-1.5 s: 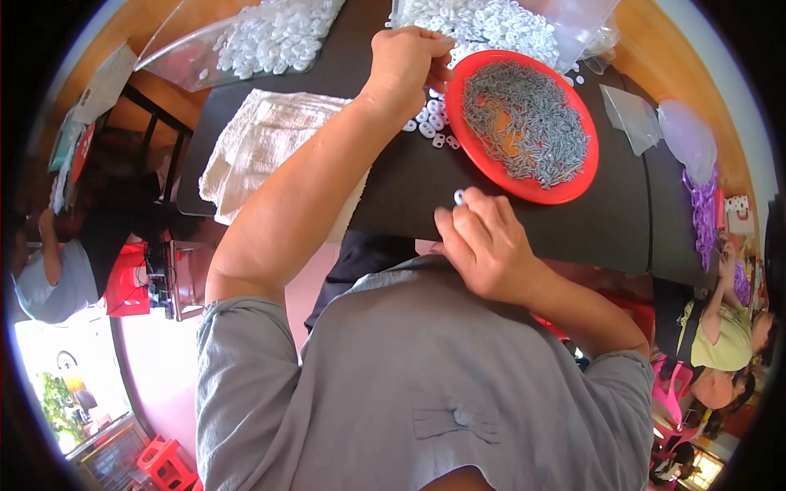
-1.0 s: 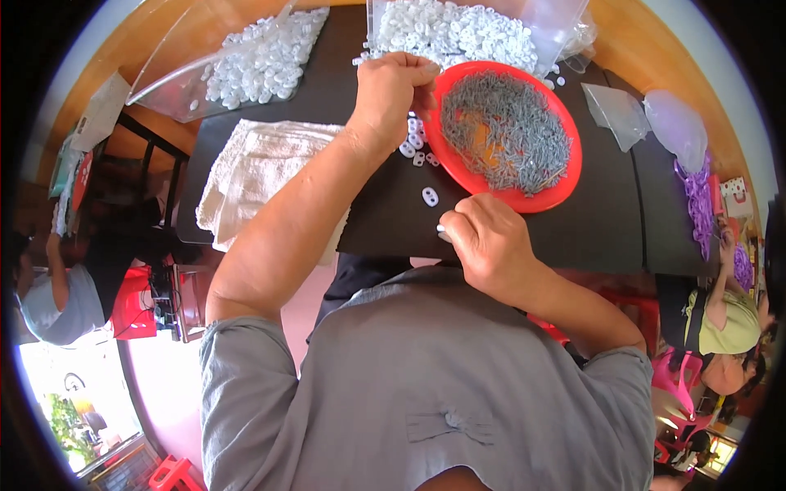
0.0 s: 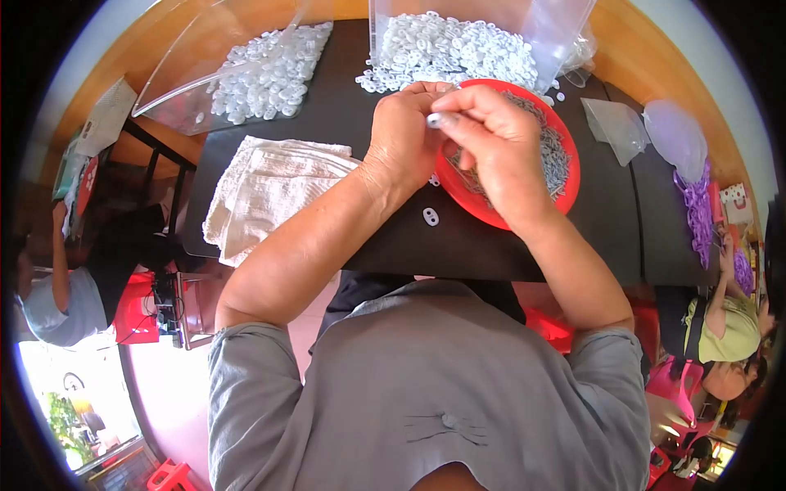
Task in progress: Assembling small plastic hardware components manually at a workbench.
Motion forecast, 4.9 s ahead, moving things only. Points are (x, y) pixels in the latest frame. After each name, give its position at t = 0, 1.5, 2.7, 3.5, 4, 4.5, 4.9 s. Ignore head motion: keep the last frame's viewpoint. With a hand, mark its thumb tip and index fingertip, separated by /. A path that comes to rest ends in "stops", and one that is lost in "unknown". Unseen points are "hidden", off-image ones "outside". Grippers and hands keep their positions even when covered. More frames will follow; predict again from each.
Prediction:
white two-hole plastic insert: (435, 120) (487, 98) (489, 122) (486, 133) hidden hidden hidden
translucent plastic cord-lock shell: hidden (468, 97) (484, 126) (486, 137) hidden hidden hidden
left hand: (439, 91)/(446, 90) (460, 98)/(466, 104) (498, 138)/(491, 108) (504, 155)/(488, 126) (372, 23)/(355, 16) (394, 66)/(385, 61) (394, 148)/(388, 133)
right hand: (449, 116)/(442, 110) (493, 94)/(484, 99) (503, 106)/(493, 122) (499, 125)/(491, 142) (506, 108)/(510, 109) (499, 129)/(501, 127) (504, 136)/(498, 127)

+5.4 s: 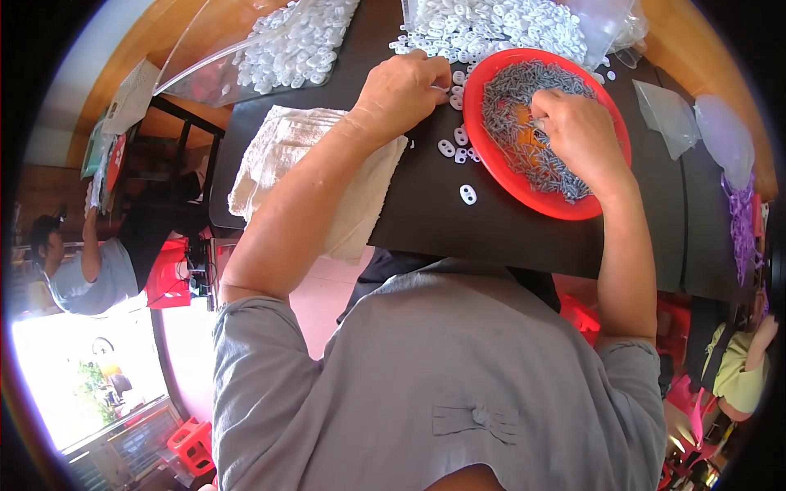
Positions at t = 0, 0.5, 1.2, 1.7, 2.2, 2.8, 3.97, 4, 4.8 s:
translucent plastic cord-lock shell: (440, 88) hidden hidden hidden (531, 75) (523, 77) (526, 78) (527, 78) (533, 87)
left hand: (446, 101)/(445, 84) (466, 149)/(463, 130) (477, 125)/(470, 116) (464, 73)/(470, 67) (524, 68)/(527, 63) (516, 71)/(515, 77) (525, 79)/(519, 87) (524, 79)/(519, 87) (530, 87)/(528, 95)
right hand: (549, 121)/(548, 116) (555, 126)/(555, 118) (547, 106)/(545, 99) (546, 106)/(538, 98) (545, 80)/(543, 79) (536, 83)/(533, 83) (550, 88)/(536, 70) stops

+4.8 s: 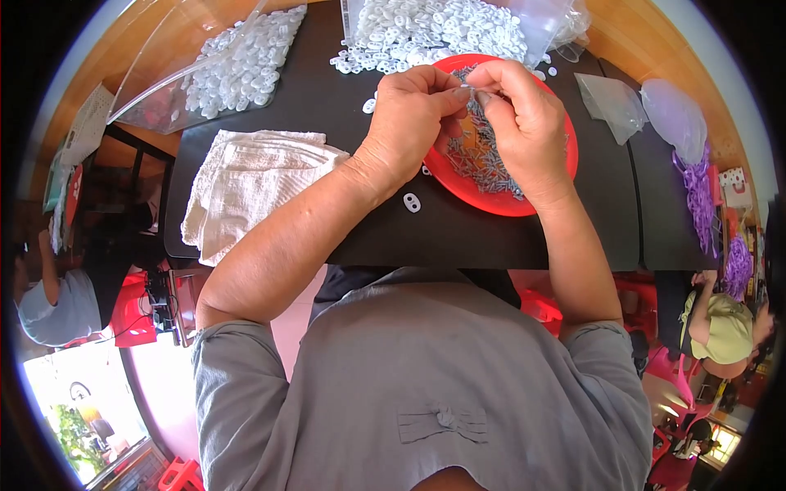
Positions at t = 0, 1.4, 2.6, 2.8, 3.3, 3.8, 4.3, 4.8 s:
white two-hole plastic insert: (411, 203) (411, 203) (411, 203) (411, 203) (414, 196) (406, 211) (405, 221) (492, 81)
translucent plastic cord-lock shell: (470, 91) (459, 84) (466, 80) (465, 77) (443, 48) (445, 62) (446, 72) (462, 79)
small metal spring: (474, 92) (465, 83) (471, 78) (467, 76) hidden hidden hidden hidden
left hand: (467, 91)/(465, 99) (456, 85)/(454, 94) (460, 79)/(458, 93) (458, 80)/(457, 90) (429, 57)/(433, 62) (443, 62)/(440, 71) (446, 72)/(444, 82) (456, 80)/(455, 90)
right hand: (488, 92)/(475, 76) (481, 86)/(475, 70) (477, 81)/(471, 79) (472, 81)/(466, 79) (428, 190)/(435, 189) (418, 207)/(423, 199) (419, 216)/(419, 206) (501, 79)/(493, 80)

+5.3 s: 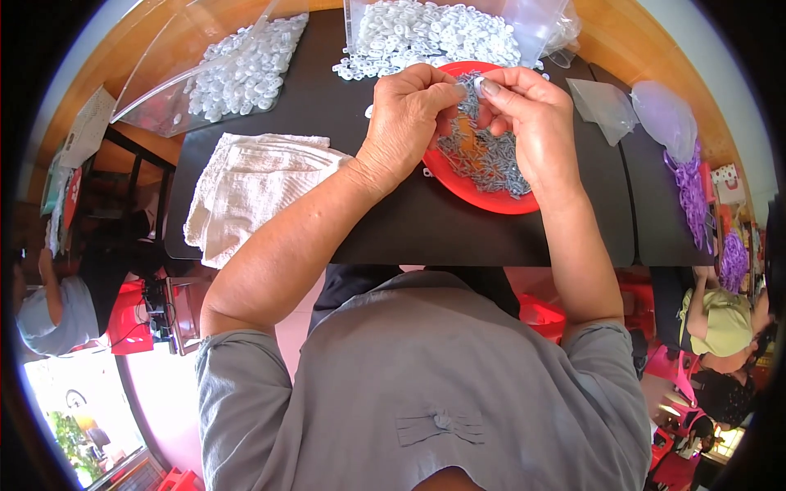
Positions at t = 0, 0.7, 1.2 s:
white two-hole plastic insert: (479, 86) (483, 107) (482, 110)
translucent plastic cord-lock shell: (465, 91) (478, 113) (476, 116)
left hand: (461, 90)/(458, 98) (483, 120)/(479, 93) (489, 128)/(487, 100)
right hand: (487, 84)/(480, 84) (494, 96)/(484, 108) (494, 97)/(489, 118)

